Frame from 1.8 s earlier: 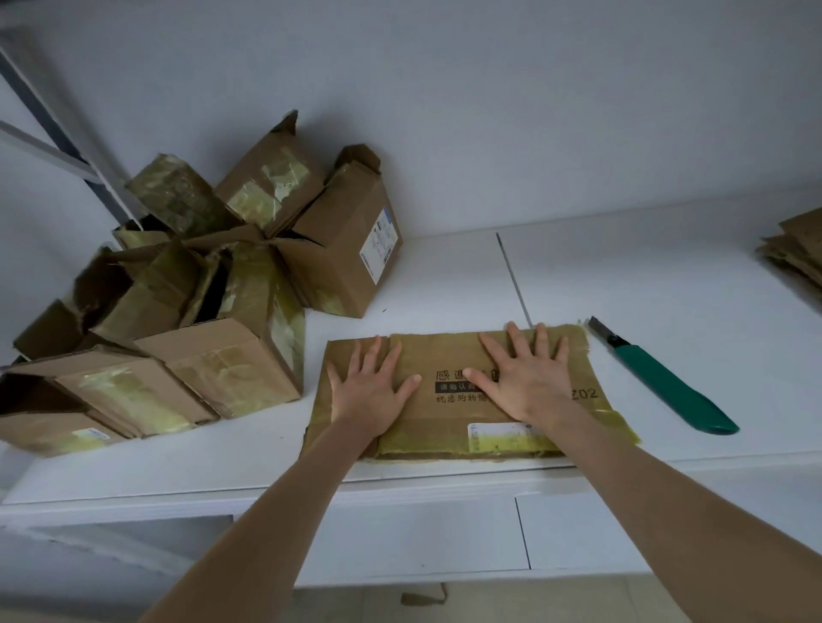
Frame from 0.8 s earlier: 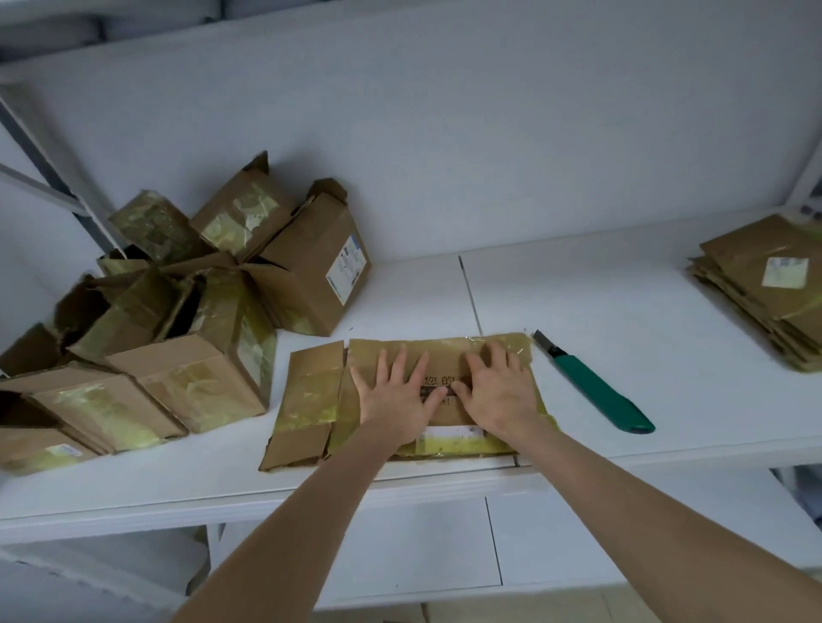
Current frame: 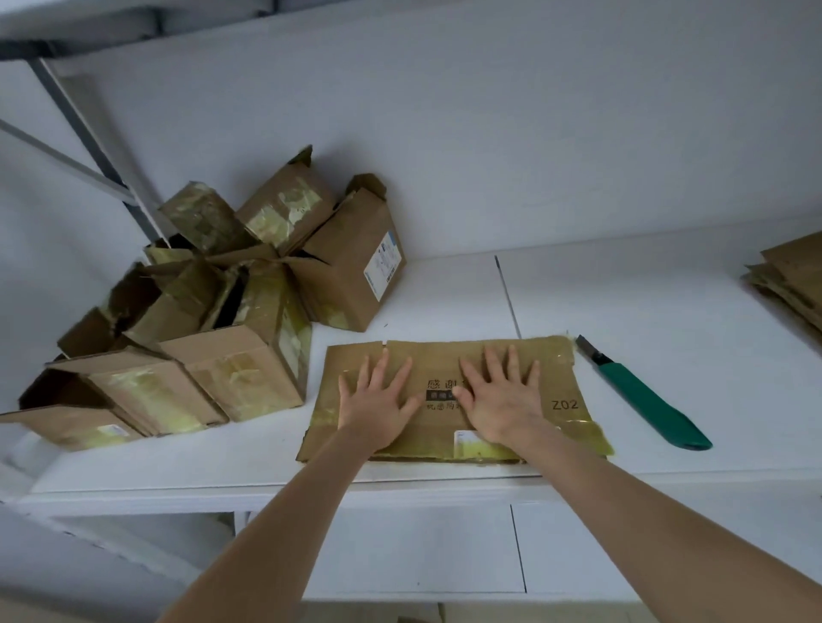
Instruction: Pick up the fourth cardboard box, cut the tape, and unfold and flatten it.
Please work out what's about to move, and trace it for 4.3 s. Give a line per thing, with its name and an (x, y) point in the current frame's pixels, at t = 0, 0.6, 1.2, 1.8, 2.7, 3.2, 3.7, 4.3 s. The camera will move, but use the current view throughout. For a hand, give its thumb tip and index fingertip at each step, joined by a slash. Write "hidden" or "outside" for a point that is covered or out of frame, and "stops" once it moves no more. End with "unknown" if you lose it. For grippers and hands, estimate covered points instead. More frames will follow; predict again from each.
flattened cardboard box with black print: (450, 399) (455, 396) (441, 382) (580, 318) (784, 211) (821, 287) outside outside
left hand: (420, 391)/(409, 353) (422, 390)/(411, 359) (413, 369)/(401, 344) (594, 321)/(539, 305) (770, 219)/(741, 240) outside/(800, 316) outside outside/(803, 266)
right hand: (453, 383)/(463, 352) (454, 398)/(476, 362) (548, 366)/(581, 349) outside outside outside outside outside

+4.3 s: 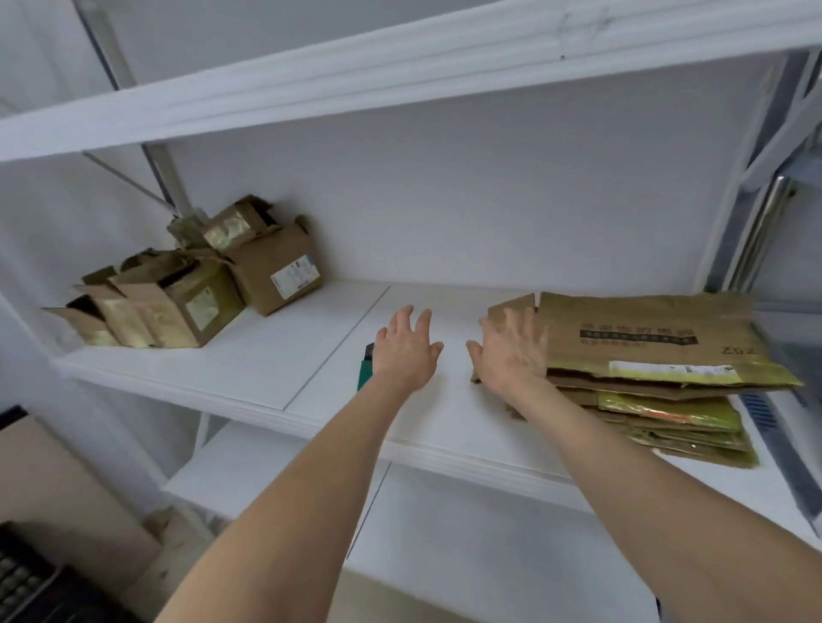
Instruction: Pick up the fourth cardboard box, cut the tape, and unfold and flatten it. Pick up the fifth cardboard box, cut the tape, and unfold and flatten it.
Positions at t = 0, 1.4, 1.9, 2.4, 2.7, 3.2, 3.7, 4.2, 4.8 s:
small taped cardboard box: (238, 224) (239, 228) (260, 232) (252, 207) (280, 246) (294, 347) (287, 336) (284, 324) (327, 332)
green utility knife: (366, 367) (366, 367) (366, 367) (366, 367) (366, 367) (366, 367) (366, 367) (366, 367) (364, 388)
left hand: (436, 335)/(422, 303) (195, 239)/(191, 223) (205, 224)/(214, 232) (177, 200)/(184, 201) (192, 240)/(196, 239) (220, 325)/(225, 320) (224, 323)/(230, 303) (225, 310)/(217, 272) (271, 344)/(281, 286)
right hand: (473, 339)/(485, 319) (225, 245)/(247, 233) (205, 224)/(247, 210) (208, 184)/(229, 205) (248, 226)/(256, 239) (286, 330)/(281, 330) (231, 318)/(275, 319) (252, 301)/(269, 305) (323, 338)/(337, 335)

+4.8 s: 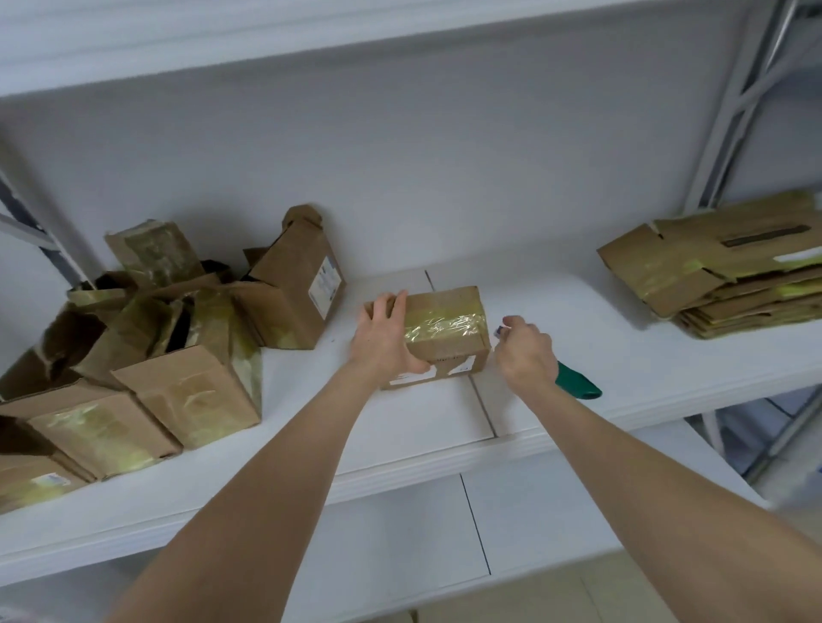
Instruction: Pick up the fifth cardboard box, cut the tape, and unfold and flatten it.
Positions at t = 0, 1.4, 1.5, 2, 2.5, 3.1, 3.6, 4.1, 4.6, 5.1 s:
small taped cardboard box: (434, 335) (370, 356) stops
green utility knife: (560, 371) (418, 311) (418, 313) (368, 348) (379, 342) (386, 343) (403, 336) (404, 330) (383, 334) (406, 331)
left hand: (430, 365)/(400, 289) (349, 399)/(301, 311) (350, 399)/(303, 312) (339, 396)/(308, 315) (338, 396)/(307, 315) (336, 397)/(311, 319) (335, 396)/(310, 318) (334, 395)/(313, 310) stops
right hand: (511, 331)/(507, 324) (413, 332)/(428, 304) (413, 331)/(427, 304) (373, 350)/(358, 329) (370, 350)/(330, 335) (385, 353)/(344, 337) (401, 339)/(375, 341) (393, 324)/(372, 315) (367, 348)/(323, 338) (386, 343)/(357, 334)

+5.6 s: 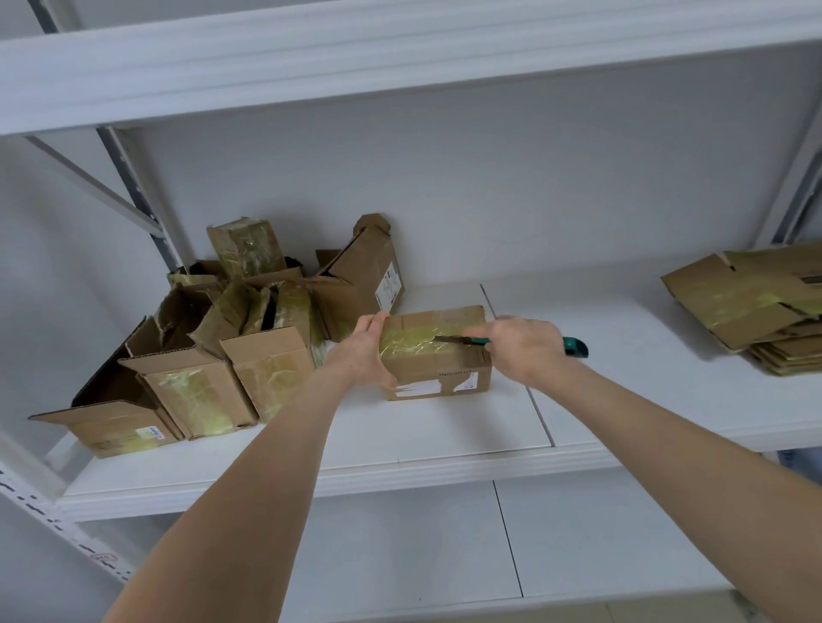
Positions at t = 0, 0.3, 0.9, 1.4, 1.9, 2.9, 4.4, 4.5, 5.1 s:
green utility knife: (511, 343) (494, 337) (474, 337) (472, 332) (487, 332) (510, 337) (499, 316) (502, 317) (545, 319)
left hand: (397, 387)/(385, 311) (405, 389)/(392, 308) (403, 387)/(392, 310) (401, 387)/(393, 311) (400, 386)/(395, 313) (404, 383)/(395, 300) (411, 376)/(408, 306) stops
right hand: (497, 337)/(461, 327) (493, 331)/(470, 313) (454, 343)/(417, 326) (448, 344)/(421, 333) (472, 339)/(437, 336) (502, 320)/(488, 305) (486, 315)/(452, 323) (493, 317)/(471, 327) (535, 324)/(495, 318)

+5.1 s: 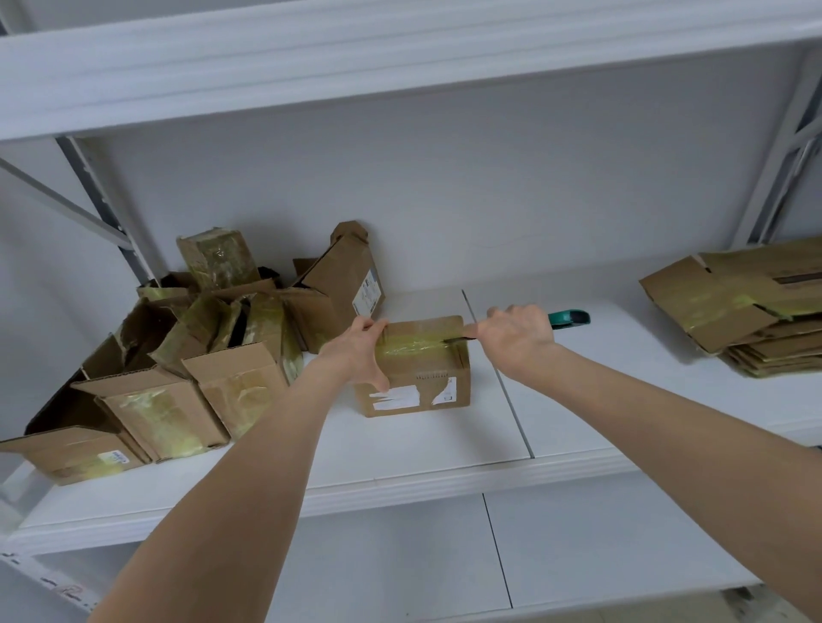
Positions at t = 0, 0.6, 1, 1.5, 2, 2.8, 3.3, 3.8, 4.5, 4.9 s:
small taped cardboard box: (414, 366) (420, 363) (419, 365) (419, 367) (418, 367) (418, 367) (418, 367) (419, 366) (400, 378) (395, 374)
green utility knife: (520, 328) (494, 372) (511, 385) (513, 383) (514, 405) (519, 400) (526, 416) (536, 400) (461, 374) (449, 391)
left hand: (388, 387)/(385, 317) (421, 389)/(407, 309) (423, 389)/(411, 316) (422, 390)/(411, 318) (423, 388)/(413, 320) (423, 386)/(413, 320) (422, 386)/(413, 319) (420, 387)/(411, 318) (394, 333)/(372, 354) (421, 357)/(361, 329)
right hand: (510, 333)/(470, 328) (484, 348)/(473, 329) (502, 372)/(481, 337) (504, 367)/(477, 339) (501, 386)/(474, 363) (504, 376)/(479, 351) (508, 393)/(481, 365) (516, 375)/(500, 358) (451, 338)/(441, 346) (452, 357)/(437, 363)

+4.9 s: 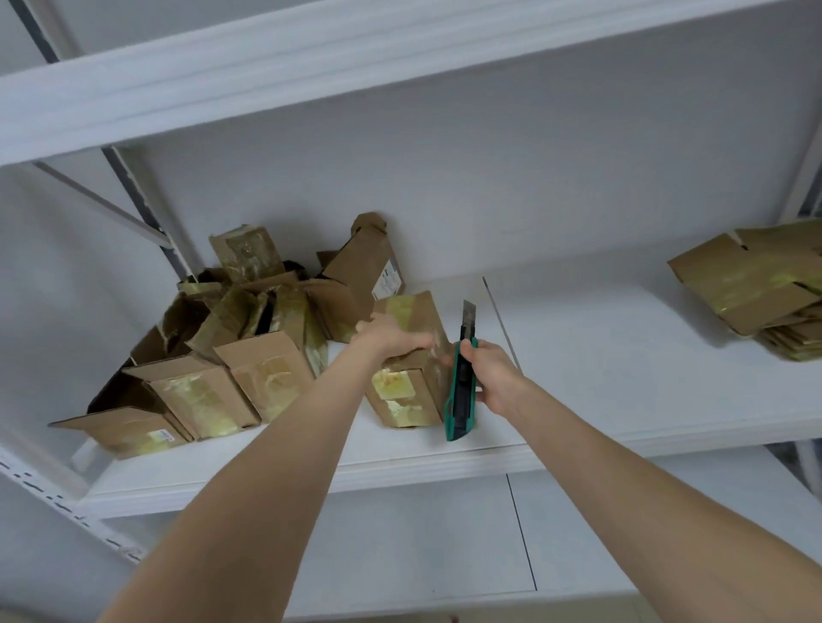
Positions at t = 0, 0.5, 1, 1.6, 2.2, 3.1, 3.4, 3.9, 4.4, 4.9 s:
small taped cardboard box: (411, 360) (433, 349) (435, 333) (427, 348) (424, 348) (418, 347) (423, 347) (425, 343) (433, 344) (438, 338)
green utility knife: (462, 375) (497, 360) (500, 358) (500, 379) (501, 394) (478, 357) (476, 350) (469, 362) (485, 375) (491, 360)
left hand: (435, 342)/(378, 317) (427, 375)/(419, 284) (443, 376)/(411, 289) (418, 391)/(401, 310) (416, 389)/(390, 307) (408, 390)/(385, 313) (409, 388)/(391, 313) (413, 380)/(395, 304) (416, 378)/(413, 299) (421, 373)/(418, 297)
right hand: (465, 342)/(451, 349) (499, 328)/(490, 340) (499, 328)/(488, 336) (488, 349)/(481, 358) (491, 375)/(482, 344) (480, 355)/(456, 327) (488, 351)/(464, 326) (481, 371)/(466, 338) (495, 382)/(479, 349) (504, 365)/(488, 341)

